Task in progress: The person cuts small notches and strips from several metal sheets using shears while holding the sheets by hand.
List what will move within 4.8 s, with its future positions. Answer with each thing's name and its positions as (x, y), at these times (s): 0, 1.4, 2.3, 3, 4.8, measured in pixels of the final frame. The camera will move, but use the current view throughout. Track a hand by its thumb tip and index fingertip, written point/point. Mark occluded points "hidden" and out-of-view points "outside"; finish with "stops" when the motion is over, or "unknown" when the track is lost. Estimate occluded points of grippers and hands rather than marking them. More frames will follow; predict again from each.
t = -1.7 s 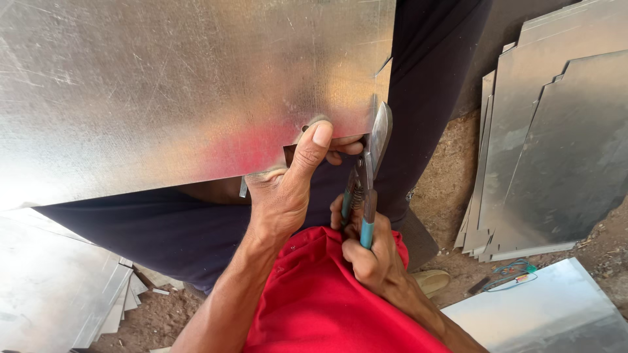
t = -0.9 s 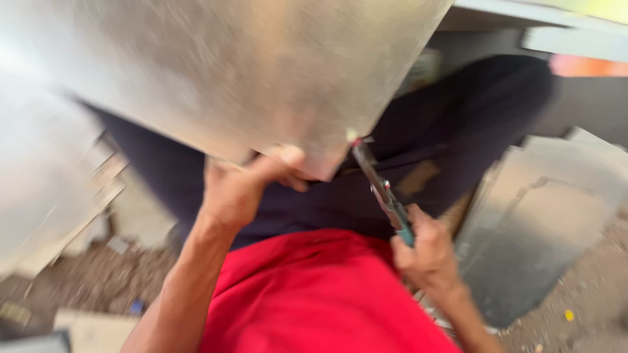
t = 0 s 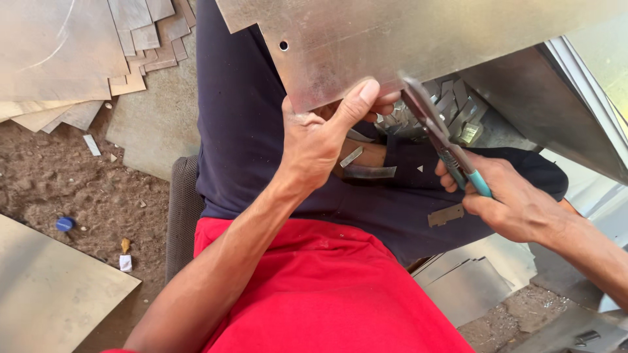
large galvanized metal sheet: (392, 39) (365, 43) (378, 48) (398, 63) (496, 3)
metal shears with teal handles: (444, 142) (432, 138) (392, 162) (387, 173) (398, 252)
left hand: (371, 91)/(380, 79) (354, 89)/(357, 83) (379, 91)/(383, 86) (362, 109)/(359, 104) (425, 148)/(430, 149)
right hand: (467, 200)/(442, 171) (447, 188)/(435, 169) (380, 234)/(370, 199) (392, 233)/(380, 199) (365, 240)/(364, 231)

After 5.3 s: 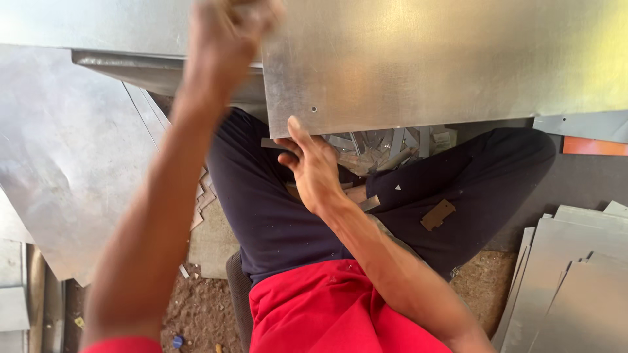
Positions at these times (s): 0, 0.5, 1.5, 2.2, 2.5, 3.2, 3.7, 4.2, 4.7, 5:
large galvanized metal sheet: (442, 59) (548, 106) (349, 83) (394, 80) (400, 74) (385, 84) (377, 92) (367, 105) (308, 130) (287, 142)
metal shears with teal handles: (402, 257) (402, 257) (402, 257) (402, 257) (402, 257) (402, 257) (402, 257) (406, 254) (445, 258) (394, 198)
small brown notched metal template: (438, 215) (438, 215) (438, 215) (528, 167) (516, 168) (489, 170) (483, 182) (478, 191) stops
left hand: (285, 8)/outside outside (321, 155)/(317, 165) (429, 172)/(514, 115) (429, 158)/(511, 114) (464, 126)/(522, 111) (435, 143)/(482, 134) (454, 166)/(450, 168) (294, 166)/(289, 155) (308, 185)/(311, 176)
right hand: (296, 131)/(289, 131) (514, 238)/(508, 241) (495, 200)/(487, 196) (532, 169)/(544, 164) (481, 164)/(488, 164) (486, 175)/(497, 171) (513, 181)/(519, 186) (443, 292)/(445, 272) (455, 294)/(450, 285) (436, 242)/(406, 216)

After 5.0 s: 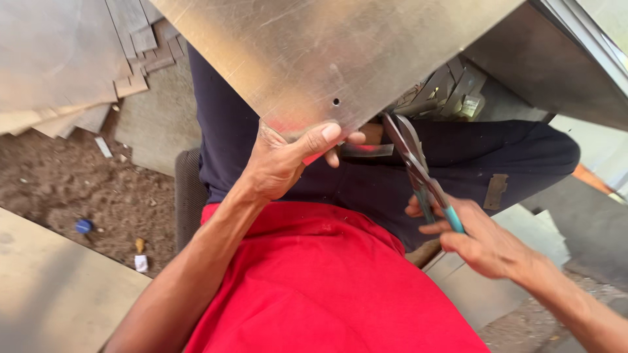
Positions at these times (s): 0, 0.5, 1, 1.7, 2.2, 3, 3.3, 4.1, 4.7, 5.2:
large galvanized metal sheet: (324, 54) (307, 61) (352, 30) (441, 61) (422, 51) (409, 28) (401, 13) (347, 8) outside (501, 17)
metal shears with teal handles: (422, 176) (404, 158) (447, 169) (417, 192) (419, 183) (439, 168) (467, 179) (472, 214) (473, 205) (462, 176)
left hand: (331, 130)/(337, 117) (318, 135)/(328, 128) (373, 99)/(375, 92) (475, 128)/(468, 124) (458, 128)/(455, 120) (439, 140)/(437, 136) (433, 143)/(434, 130) (466, 126)/(466, 116) (489, 109)/(482, 108) (525, 138)/(520, 135)
right hand: (446, 238)/(414, 194) (430, 210)/(414, 190) (441, 229)/(424, 201) (399, 230)/(399, 190) (401, 212)/(396, 192) (411, 172)/(397, 178) (447, 210)/(446, 206) (436, 244)/(430, 235) (437, 235)/(435, 207) (442, 208)/(442, 191)

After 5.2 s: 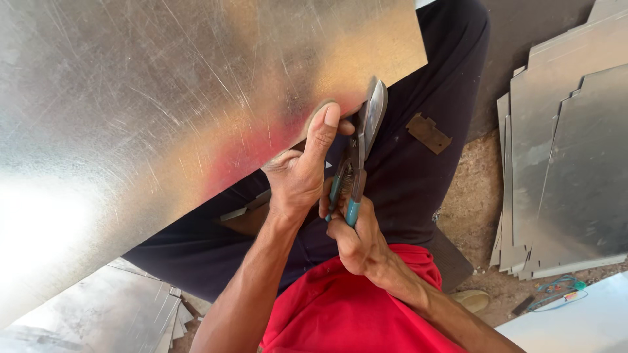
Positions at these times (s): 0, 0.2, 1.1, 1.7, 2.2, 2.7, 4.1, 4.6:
large galvanized metal sheet: (172, 103) (176, 105) (136, 195) (146, 198) (140, 197) (116, 211) (146, 183) (148, 179)
metal shears with teal handles: (359, 155) (359, 155) (346, 176) (303, 168) (297, 170) (371, 170) (341, 176) (362, 167)
left hand: (331, 118)/(336, 108) (335, 119)/(338, 107) (201, 235)/(187, 216) (199, 238)/(181, 213) (201, 253)/(188, 226) (197, 209)/(206, 190) (247, 165)/(260, 146) (240, 163)/(257, 147)
right hand: (337, 227)/(327, 212) (339, 224)/(329, 213) (399, 216)/(358, 190) (345, 199)/(338, 179) (341, 190)/(338, 184) (389, 230)/(374, 217) (364, 234)/(351, 212) (383, 214)/(378, 204)

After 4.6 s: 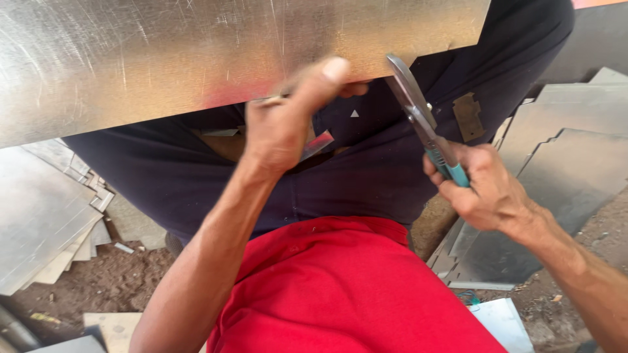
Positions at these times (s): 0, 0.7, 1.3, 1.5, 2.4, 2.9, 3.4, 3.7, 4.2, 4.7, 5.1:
large galvanized metal sheet: (216, 54) (231, 33) (230, 45) (235, 40) (189, 51) (187, 50) (163, 44) (141, 41) (127, 55) (116, 68) (139, 50)
metal shears with teal handles: (428, 127) (412, 119) (442, 119) (443, 112) (421, 138) (426, 171) (417, 170) (426, 177) (371, 161) (361, 108) (388, 100)
left hand: (336, 73)/(348, 63) (373, 61)/(377, 46) (367, 68)/(374, 57) (364, 70)/(362, 54) (407, 51)/(398, 53) (420, 75)/(387, 98) (403, 67)/(400, 57) (251, 138)/(254, 99) (239, 91)/(266, 81) (196, 94)/(222, 71) (266, 64)/(278, 43)
right hand: (440, 181)/(431, 171) (392, 186)/(387, 172) (471, 173)/(456, 165) (467, 182)/(446, 162) (429, 195)/(434, 187) (419, 226)/(412, 218) (411, 224)/(401, 215) (411, 226)/(400, 217) (394, 221)/(374, 194) (401, 162)/(384, 139) (398, 190)/(379, 159)

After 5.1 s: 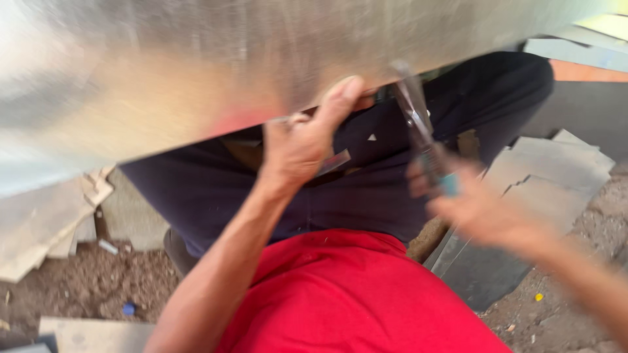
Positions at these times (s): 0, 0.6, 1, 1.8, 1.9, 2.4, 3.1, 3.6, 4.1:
large galvanized metal sheet: (240, 64) (229, 61) (225, 66) (176, 102) (162, 109) (138, 143) (135, 173) (125, 145) (160, 124)
metal shears with teal handles: (423, 132) (413, 130) (414, 170) (328, 195) (310, 209) (331, 182) (312, 161) (334, 139) (343, 151)
left hand: (351, 90)/(353, 76) (403, 84)/(402, 70) (404, 85)/(405, 87) (99, 220)/(136, 158) outside/(29, 189) (184, 169)/(177, 156) (164, 207)/(196, 183) (243, 153)/(251, 134) (312, 138)/(317, 107)
right hand: (427, 206)/(408, 179) (381, 192)/(387, 182) (408, 222)/(403, 215) (348, 251)/(331, 234) (339, 261)/(319, 245) (369, 218)/(358, 211) (365, 187)/(349, 173) (364, 200)/(346, 180) (333, 218)/(329, 205)

